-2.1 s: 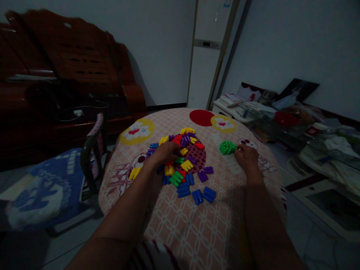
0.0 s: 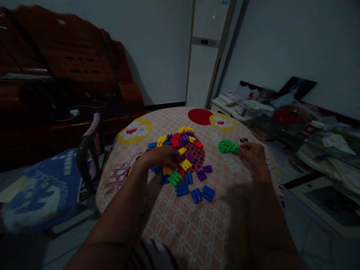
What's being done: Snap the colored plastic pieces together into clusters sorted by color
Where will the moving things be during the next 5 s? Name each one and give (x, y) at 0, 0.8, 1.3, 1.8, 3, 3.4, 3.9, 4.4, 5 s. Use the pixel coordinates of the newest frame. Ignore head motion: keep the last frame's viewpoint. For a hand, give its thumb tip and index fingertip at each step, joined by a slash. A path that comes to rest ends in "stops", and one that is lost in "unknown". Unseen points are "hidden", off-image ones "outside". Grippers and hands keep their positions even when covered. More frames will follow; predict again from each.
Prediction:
green plastic piece: (175, 178) (175, 178) (200, 155) (238, 142) (225, 146) hidden hidden hidden hidden
green plastic piece: (236, 150) (227, 149) hidden hidden hidden hidden hidden hidden hidden
yellow plastic piece: (162, 140) (162, 140) (162, 140) (162, 140) (164, 139) (179, 145) (197, 154) (215, 143) (248, 153)
left hand: (176, 170)/(178, 166) (179, 171)/(181, 168) (199, 154)/(198, 152) (160, 137)/(160, 136) (166, 141)/(165, 136) (180, 150)/(181, 140) (199, 161)/(200, 149) (198, 155)/(199, 142) (175, 144)/(176, 139)
right hand: (238, 148)/(238, 149) (226, 146)/(226, 146) (201, 157)/(204, 155) (239, 144)/(243, 143) (224, 147)/(224, 149) (219, 148)/(219, 151) (202, 152)/(204, 159) (219, 145)/(220, 148) (249, 154)/(249, 149)

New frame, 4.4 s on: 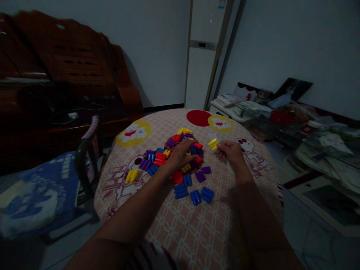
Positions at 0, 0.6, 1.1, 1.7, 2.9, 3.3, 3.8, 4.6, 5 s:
yellow plastic piece: (213, 144) (247, 154) (252, 150) (249, 148) (250, 148) (252, 151) stops
yellow plastic piece: (187, 132) (187, 132) (187, 132) (187, 132) (200, 145) (201, 158) (224, 145) (253, 151) (253, 151)
left hand: (197, 156)/(198, 143) (174, 146)/(175, 140) (176, 149)/(177, 145) (176, 149)/(177, 146) (197, 150)/(199, 143) (190, 159)/(197, 152) (191, 159)/(195, 152) (192, 159)/(195, 153) (193, 157)/(197, 149)
right hand: (218, 146)/(219, 149) (248, 155)/(248, 150) (247, 151)/(247, 148) (249, 150)/(250, 149) (251, 147)/(251, 143) (203, 157)/(203, 158) (224, 147)/(226, 144) (256, 154)/(256, 149) (259, 152)/(258, 146)

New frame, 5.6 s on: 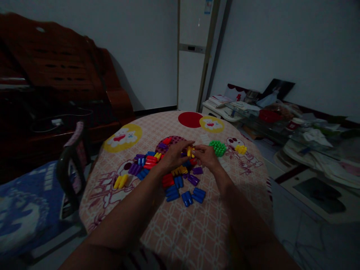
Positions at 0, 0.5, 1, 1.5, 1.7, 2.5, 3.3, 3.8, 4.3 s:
yellow plastic piece: (191, 152) (191, 146) (223, 137) (247, 150) stops
yellow plastic piece: hidden hidden hidden hidden hidden hidden (197, 149) (243, 148) (241, 149)
left hand: (191, 156)/(194, 144) (190, 149)/(188, 152) (191, 156)/(195, 147) (188, 155)/(192, 148) (184, 151)/(187, 146) (178, 152)/(182, 151) (193, 150)/(194, 146) (191, 148)/(192, 145) (190, 148)/(192, 144)
right hand: (192, 151)/(191, 150) (191, 154)/(190, 145) (222, 140)/(223, 137) (247, 153)/(249, 151) (245, 153)/(247, 151) (220, 144)/(217, 145) (197, 152)/(197, 150) (244, 147)/(245, 148) (241, 151)/(242, 150)

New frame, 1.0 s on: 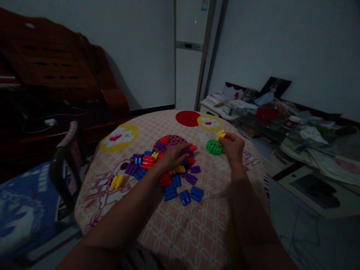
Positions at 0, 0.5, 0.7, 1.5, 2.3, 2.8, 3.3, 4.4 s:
yellow plastic piece: (220, 135) (245, 148) stops
yellow plastic piece: hidden hidden hidden hidden (193, 147) (240, 146) (238, 147) (243, 149)
yellow plastic piece: hidden hidden hidden hidden (181, 171) (181, 171) (181, 171) (188, 160)
left hand: (188, 155)/(192, 146) (186, 154)/(189, 147) (181, 150)/(185, 145) (176, 152)/(180, 150) (190, 149)/(191, 145) (188, 147)/(189, 144) (187, 147)/(189, 143) (186, 165)/(190, 155)
right hand: (219, 139)/(220, 136) (244, 151)/(246, 150) (243, 152)/(244, 149) (217, 143)/(214, 144) (194, 151)/(195, 149) (242, 145)/(242, 146) (239, 149)/(239, 148) (195, 149)/(193, 149)

